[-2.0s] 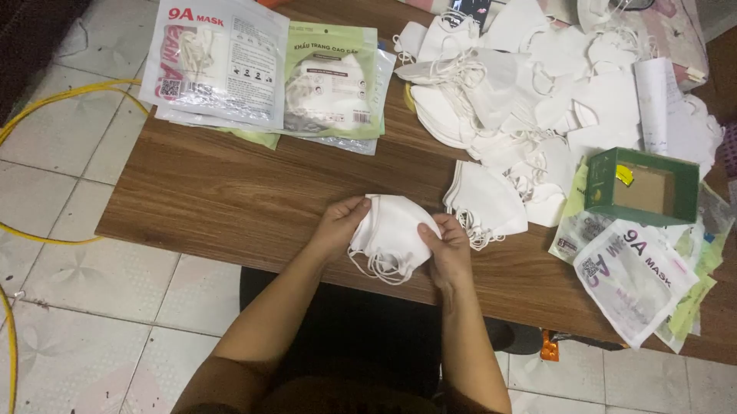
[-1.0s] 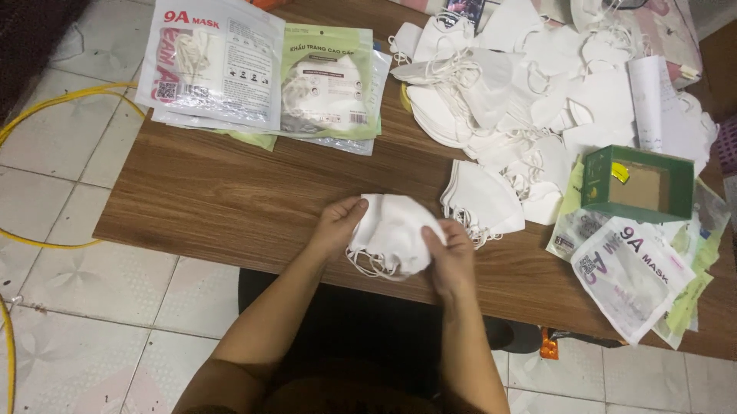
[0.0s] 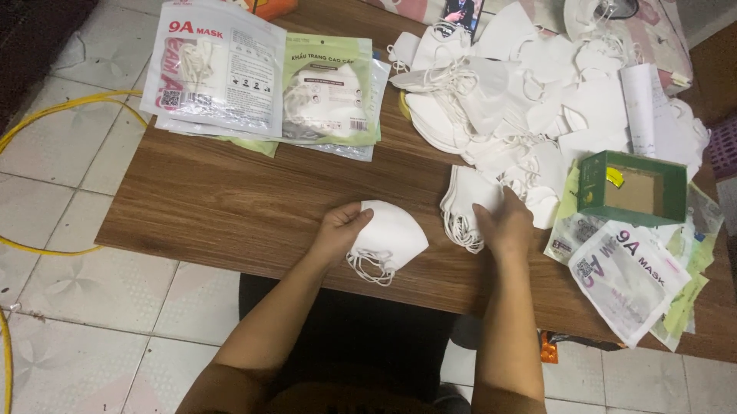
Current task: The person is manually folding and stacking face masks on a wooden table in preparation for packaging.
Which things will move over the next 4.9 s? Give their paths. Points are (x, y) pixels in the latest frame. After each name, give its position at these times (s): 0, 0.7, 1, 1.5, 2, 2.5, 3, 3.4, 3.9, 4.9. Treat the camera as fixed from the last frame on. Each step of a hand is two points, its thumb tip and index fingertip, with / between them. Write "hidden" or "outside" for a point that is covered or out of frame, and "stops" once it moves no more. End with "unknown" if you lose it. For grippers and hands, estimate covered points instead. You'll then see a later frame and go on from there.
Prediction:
white folded mask: (477, 198) (469, 203) (402, 235) (386, 236) (391, 236) (391, 234) (390, 235) hidden hidden hidden
white folded mask: hidden hidden (482, 202) (482, 202) (482, 202) (478, 197) (472, 198) (412, 232) (384, 234) (392, 235)
right hand: (475, 209)/(505, 192) (495, 205)/(501, 202) (427, 225)/(432, 221) (403, 232)/(410, 225) (476, 208)/(505, 192) (478, 211)/(506, 197) (479, 208)/(488, 203) (424, 232)/(437, 204) (392, 242)/(406, 222) (468, 214)/(498, 195)

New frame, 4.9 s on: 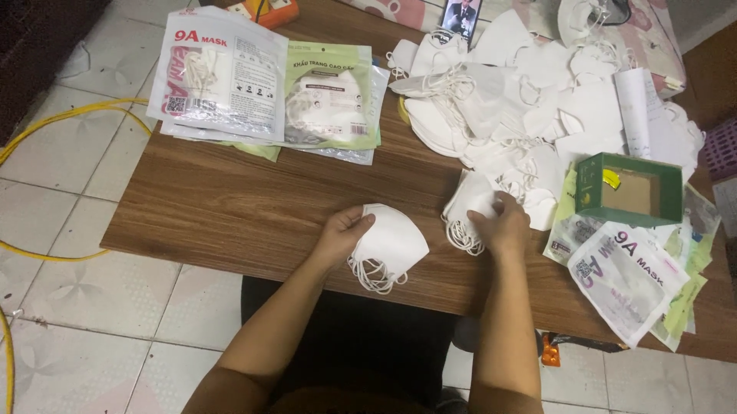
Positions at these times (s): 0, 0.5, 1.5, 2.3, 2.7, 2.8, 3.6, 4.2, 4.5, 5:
white folded mask: (474, 202) (456, 218) (395, 242) (382, 243) (389, 243) (386, 243) (396, 241) (390, 250) (390, 249) (395, 242)
right hand: (468, 217)/(497, 198) (478, 210)/(487, 210) (420, 225)/(427, 221) (389, 225)/(396, 213) (415, 220)/(415, 214) (396, 229)/(402, 216) (417, 225)/(424, 216) (392, 238)/(398, 217) (391, 237)/(400, 216) (483, 213)/(512, 196)

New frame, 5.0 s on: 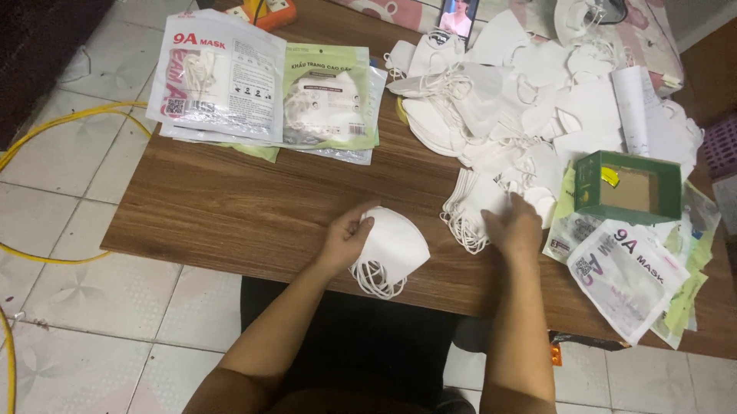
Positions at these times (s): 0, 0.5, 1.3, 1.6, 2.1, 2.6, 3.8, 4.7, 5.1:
stack of white masks: (389, 248) (390, 250) (386, 250) (389, 249) (390, 249) (374, 247) (382, 250) stops
white folded mask: (480, 204) (481, 204) (392, 246) (396, 244) (397, 245) hidden hidden hidden hidden
white folded mask: hidden hidden (483, 204) (483, 204) (481, 204) (413, 246) (387, 245) stops
left hand: (370, 219)/(378, 203) (379, 234)/(386, 225) (375, 224)/(380, 223) stops
right hand: (482, 214)/(511, 197) (494, 212)/(509, 200) (403, 232)/(411, 223) (489, 204)/(493, 198) (490, 214)/(514, 201) (435, 231)/(440, 227) (406, 234)/(412, 232) (482, 214)/(512, 198) (483, 217)/(510, 204)

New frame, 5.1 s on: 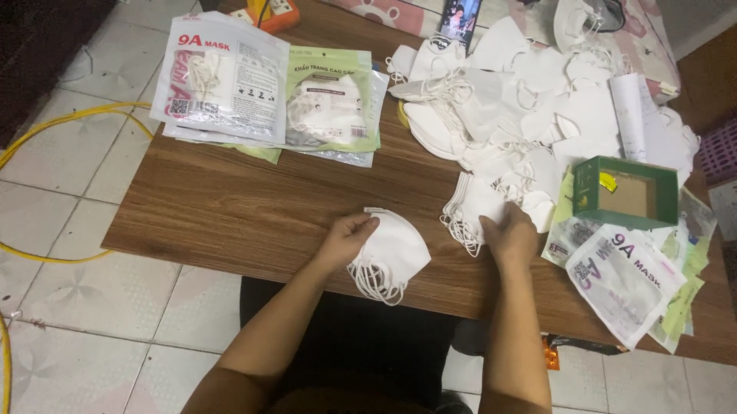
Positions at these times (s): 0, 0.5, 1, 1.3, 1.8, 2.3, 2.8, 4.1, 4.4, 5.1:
white folded mask: (479, 205) (477, 210) (399, 250) (392, 248) (396, 247) (397, 247) (396, 247) hidden hidden hidden
white folded mask: hidden hidden (483, 209) (483, 209) (483, 209) (478, 203) (472, 216) (397, 248) (397, 248) hidden
white folded mask: hidden hidden hidden hidden hidden hidden hidden (474, 203) (477, 205) (427, 240)
right hand: (483, 222)/(510, 209) (494, 212)/(503, 207) (418, 243)/(422, 242) (407, 244)/(412, 242) (453, 224)/(454, 220) (480, 215)/(512, 201) (499, 215)/(506, 212) (485, 215)/(502, 207) (480, 222)/(514, 208) (451, 235)/(454, 233)

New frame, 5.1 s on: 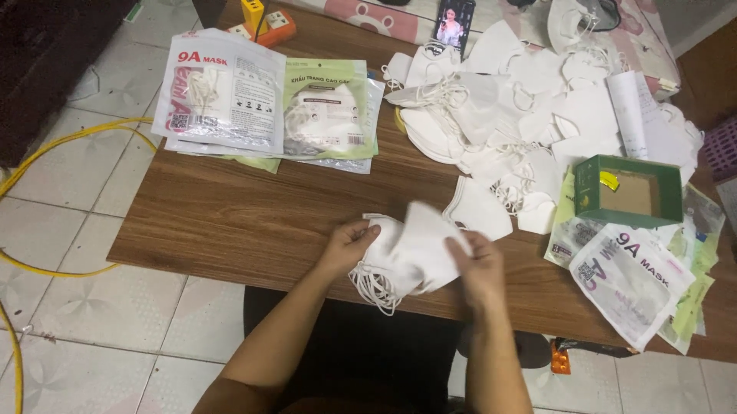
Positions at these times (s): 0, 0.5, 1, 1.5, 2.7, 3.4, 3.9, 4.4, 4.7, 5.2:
stack of white masks: (382, 259) (389, 260) (393, 259) (394, 259) (391, 261) (396, 261) (397, 261) (393, 259) (393, 259) (390, 252)
white folded mask: (426, 246) (394, 254) (399, 255) (399, 255) hidden hidden hidden hidden hidden hidden
white folded mask: (479, 208) (479, 208) (479, 208) (474, 209) (397, 257) (402, 257) (402, 256) hidden hidden hidden
white folded mask: hidden hidden hidden hidden (479, 212) (476, 209) (486, 223) (396, 263) (391, 273) (336, 232)
left hand: (378, 229)/(383, 230) (379, 231)/(382, 230) (378, 230)/(383, 230) (378, 231)/(384, 230) (380, 236)/(382, 233) (381, 238)/(384, 231) (381, 234)/(381, 225) (366, 238)/(374, 231) (375, 253)/(377, 245) (308, 225)/(308, 217)
right hand: (450, 240)/(453, 238) (407, 252)/(412, 247) (480, 222)/(509, 207) (491, 214)/(499, 211) (420, 251)/(424, 249) (479, 228)/(510, 211) (513, 229)/(519, 227) (425, 262)/(429, 257) (412, 266)/(417, 262) (385, 255)/(409, 225)

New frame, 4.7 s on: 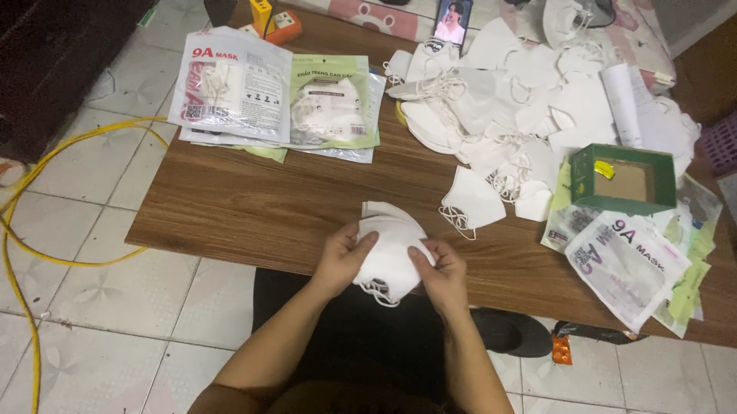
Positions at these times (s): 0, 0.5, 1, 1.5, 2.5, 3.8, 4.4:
stack of white masks: (394, 236) (390, 233) (393, 222) (442, 212) (478, 203) stops
white folded mask: (391, 253) (339, 218) (342, 215) (341, 218) (336, 218) hidden hidden
white folded mask: hidden hidden hidden hidden (490, 182) (426, 203) (426, 200)
left hand: (376, 234)/(378, 228) (313, 211)/(312, 205) (313, 212)/(314, 205) (316, 211)/(317, 206) (312, 208)/(313, 202) (413, 176)/(415, 174) (416, 183)/(410, 149)
right hand: (412, 248)/(417, 246) (386, 239)/(409, 211) (390, 233)/(407, 219) (442, 219)/(463, 202) (512, 174)/(516, 171) (444, 188)/(447, 182) (435, 204)/(443, 185)

